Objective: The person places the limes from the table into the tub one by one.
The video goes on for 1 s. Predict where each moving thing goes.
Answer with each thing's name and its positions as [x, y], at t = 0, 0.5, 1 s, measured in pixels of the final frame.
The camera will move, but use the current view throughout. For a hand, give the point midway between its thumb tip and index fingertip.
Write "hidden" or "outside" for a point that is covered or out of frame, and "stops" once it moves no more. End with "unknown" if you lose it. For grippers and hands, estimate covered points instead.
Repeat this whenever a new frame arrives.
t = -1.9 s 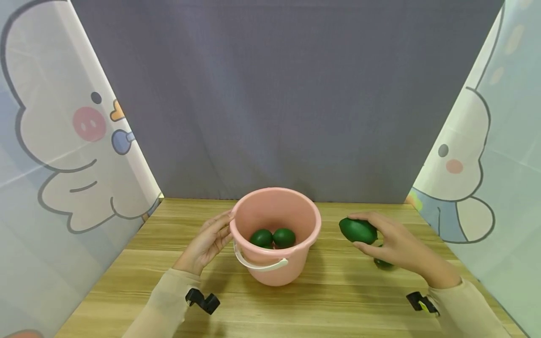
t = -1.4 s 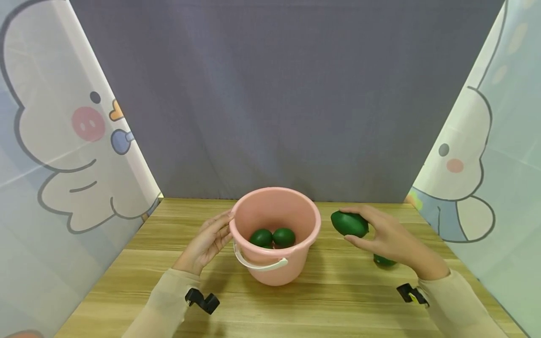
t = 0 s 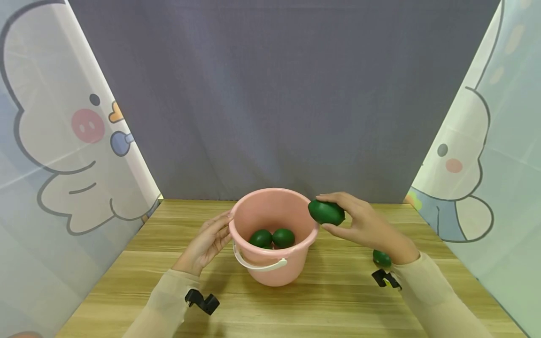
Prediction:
dark green lime: [326, 212] [319, 211] [307, 212]
right hand: [322, 218] [314, 217] [302, 218]

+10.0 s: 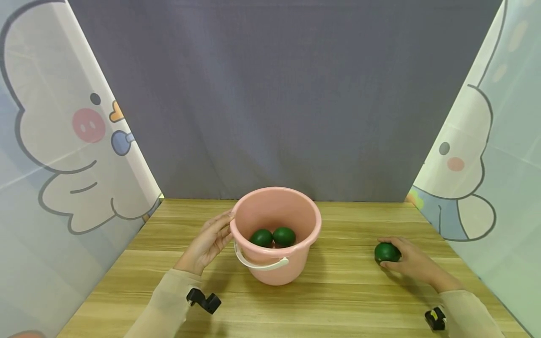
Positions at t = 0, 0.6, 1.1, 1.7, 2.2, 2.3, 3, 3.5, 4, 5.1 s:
dark green lime: [387, 253] [387, 251] [386, 244] [381, 238] [376, 234] [375, 233] [369, 231] [361, 227] [355, 224] [346, 218]
right hand: [383, 258] [383, 254] [382, 249] [379, 242] [375, 239] [375, 238] [368, 235] [359, 233] [351, 230] [343, 224]

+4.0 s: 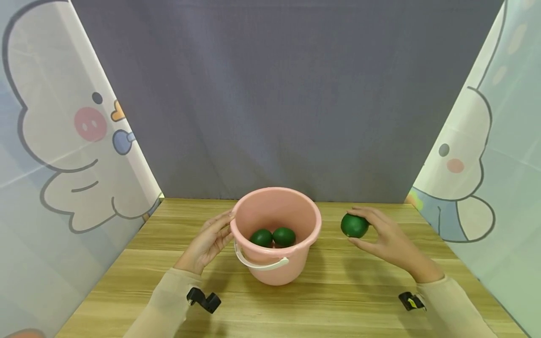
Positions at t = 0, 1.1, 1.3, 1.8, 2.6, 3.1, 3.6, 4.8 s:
dark green lime: [355, 224] [346, 218] [344, 218] [339, 216] [327, 213] [319, 212] [312, 210] [297, 210]
right hand: [351, 230] [343, 224] [341, 224] [336, 222] [323, 220] [315, 218] [308, 215] [293, 215]

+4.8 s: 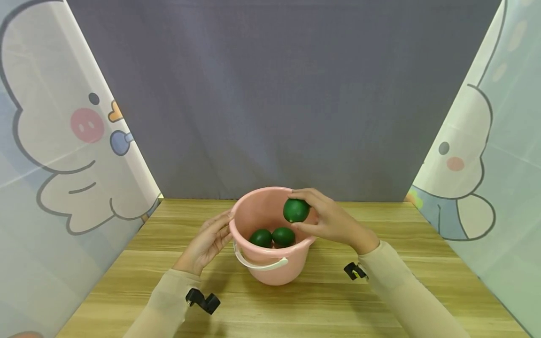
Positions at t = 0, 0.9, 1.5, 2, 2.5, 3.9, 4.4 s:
dark green lime: [296, 210] [274, 240] stops
right hand: [291, 215] [285, 217] [288, 218] [295, 220] [307, 221] [337, 230] [343, 233]

